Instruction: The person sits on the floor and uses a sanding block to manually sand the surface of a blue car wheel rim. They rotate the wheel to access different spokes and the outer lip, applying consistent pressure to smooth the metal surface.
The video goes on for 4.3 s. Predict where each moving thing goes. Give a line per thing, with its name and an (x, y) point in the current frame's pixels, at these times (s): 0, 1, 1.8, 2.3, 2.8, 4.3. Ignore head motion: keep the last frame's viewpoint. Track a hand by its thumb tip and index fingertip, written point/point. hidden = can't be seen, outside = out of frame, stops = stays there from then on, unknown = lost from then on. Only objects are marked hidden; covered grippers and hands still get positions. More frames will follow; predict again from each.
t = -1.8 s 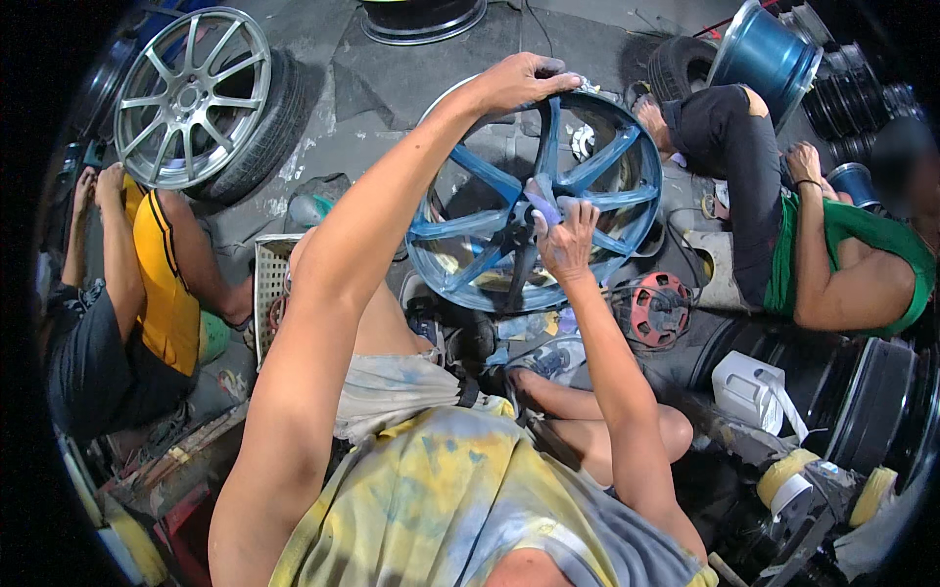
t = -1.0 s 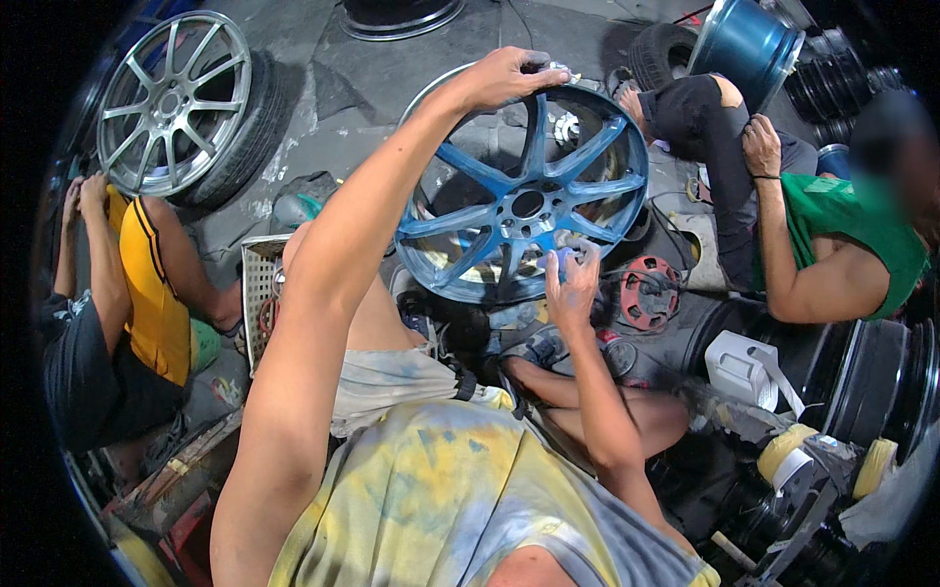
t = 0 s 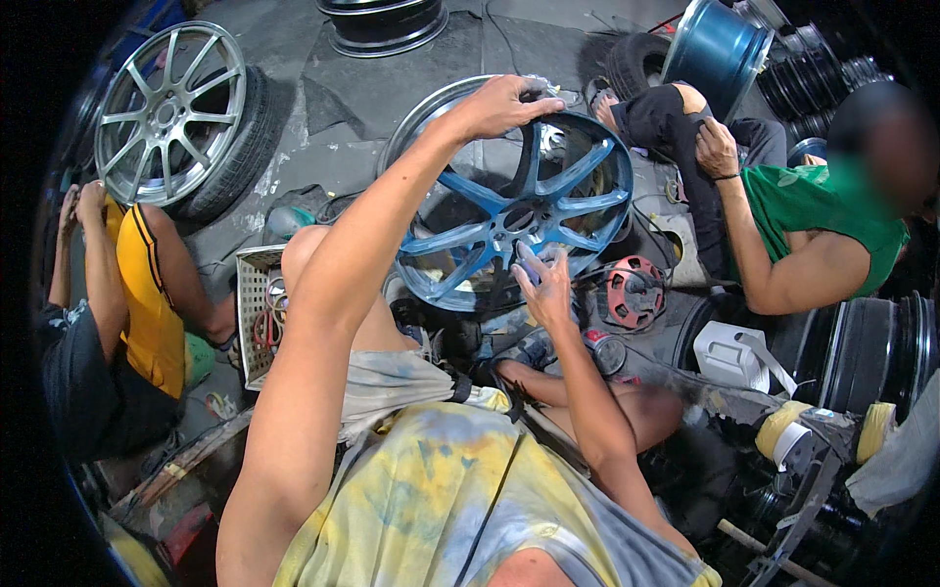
blue car wheel rim: (511, 203) (515, 205) (512, 212) (484, 210) (480, 207) (476, 211)
purple sanding block: (530, 266) (612, 261) (577, 316) (545, 330) (551, 350) (549, 344)
left hand: (565, 108)/(548, 106) (558, 123)/(538, 105) (599, 130)/(575, 107) (555, 109)/(535, 98) (554, 97)/(537, 91) (536, 98)/(521, 86)
right hand: (520, 268)/(525, 250) (604, 262)/(611, 255) (572, 312)/(573, 299) (538, 324)/(538, 318) (544, 351)/(550, 343) (537, 340)/(545, 331)

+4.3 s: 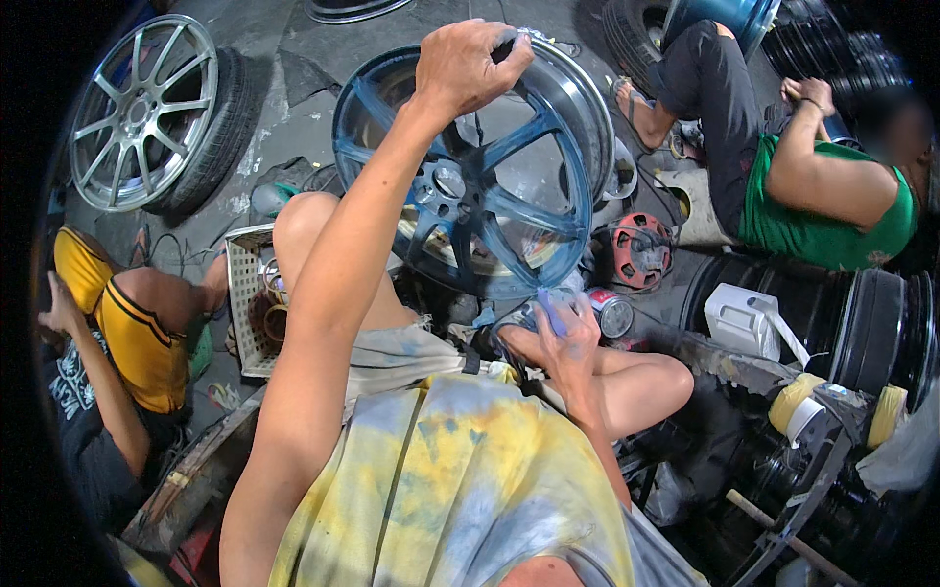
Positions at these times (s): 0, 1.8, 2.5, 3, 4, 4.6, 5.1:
purple sanding block: (554, 310) (571, 283) (554, 280) (547, 281) (532, 268) (512, 246) (530, 263)
left hand: (529, 44)/(511, 33) (577, 75)/(543, 58) (567, 66)/(542, 57) (558, 69)/(531, 60) (567, 76)/(541, 57) stops
right hand: (540, 307)/(549, 295) (568, 287)/(567, 272) (557, 297)/(550, 271) (547, 290)/(542, 274) (538, 284)/(530, 262) (522, 264)/(514, 241) (535, 279)/(531, 262)

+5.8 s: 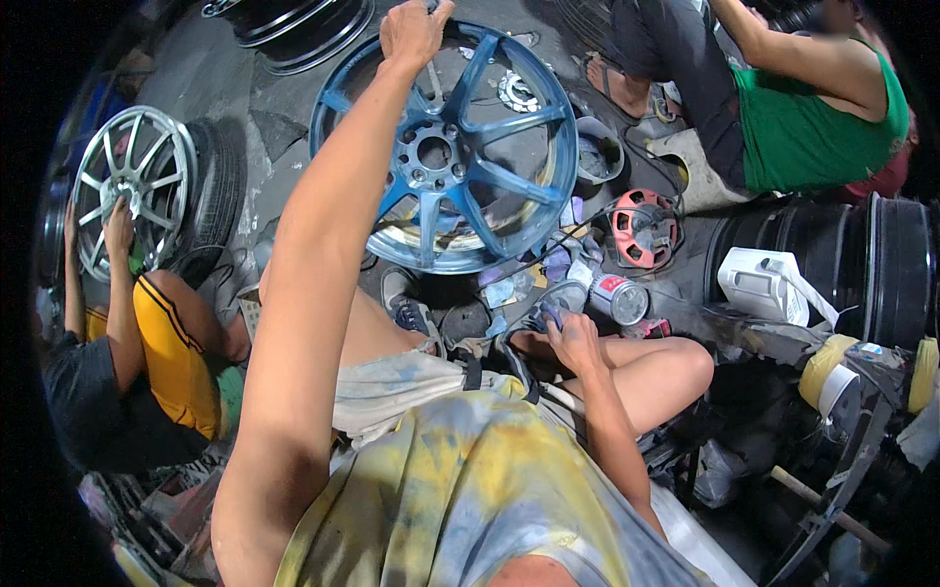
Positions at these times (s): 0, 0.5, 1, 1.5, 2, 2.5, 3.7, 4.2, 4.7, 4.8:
blue car wheel rim: (442, 147) (422, 148) (397, 146) (433, 142) (490, 181) (484, 177) stops
purple sanding block: (549, 317) (539, 312) (516, 314) (519, 307) (515, 326) (517, 321) (543, 242) (523, 208) (565, 203) (587, 193)
left hand: outside/(433, 12) (380, 45)/(360, 43) (362, 233)/(359, 220) (417, 239)/(412, 221) (510, 298)/(529, 263) (510, 240)/(495, 191) (489, 239)/(441, 193) (461, 215)/(443, 226) (468, 203)/(447, 224) (466, 196)/(444, 224)
right hand: (549, 322)/(555, 319) (540, 316)/(544, 315) (517, 317)/(522, 310) (518, 318)/(523, 305) (523, 334)/(525, 329) (522, 327)/(525, 327) (538, 253)/(539, 244) (521, 216)/(518, 207) (559, 204)/(557, 192) (576, 191)/(578, 179)

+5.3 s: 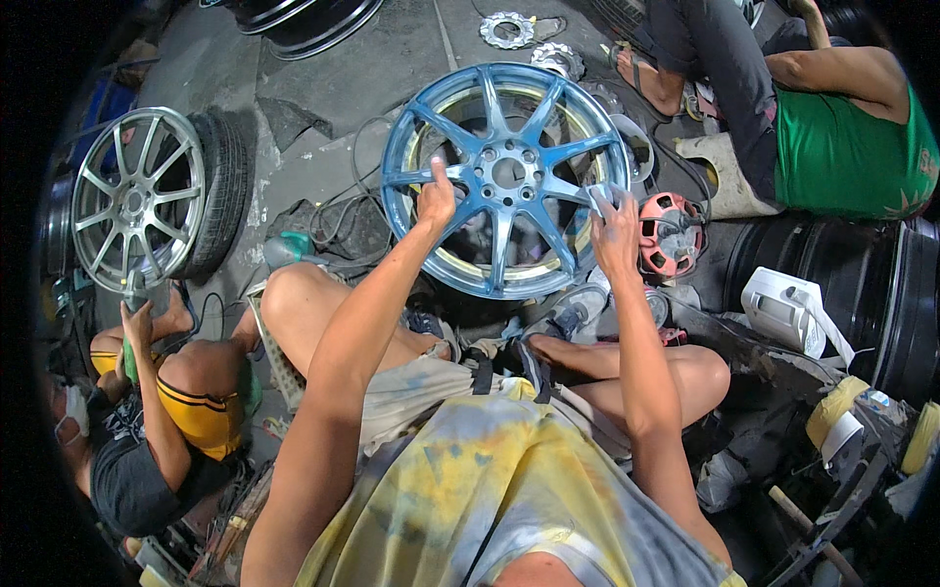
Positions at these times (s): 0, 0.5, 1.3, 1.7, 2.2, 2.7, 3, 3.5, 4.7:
purple sanding block: (605, 201) (575, 272) (510, 208) (500, 196) (489, 184) (505, 212) (494, 192) (503, 208) (533, 219)
left hand: (435, 157)/(447, 193) (460, 165)/(431, 177) (384, 146)/(379, 172) (386, 143)/(385, 172) stops
right hand: (598, 210)/(597, 189) (570, 271)/(563, 265) (519, 221)/(510, 212) (501, 204)/(497, 197) (484, 189)/(482, 181) (506, 215)/(493, 202) (493, 196)/(491, 184) (514, 225)/(494, 203) (545, 234)/(511, 211)

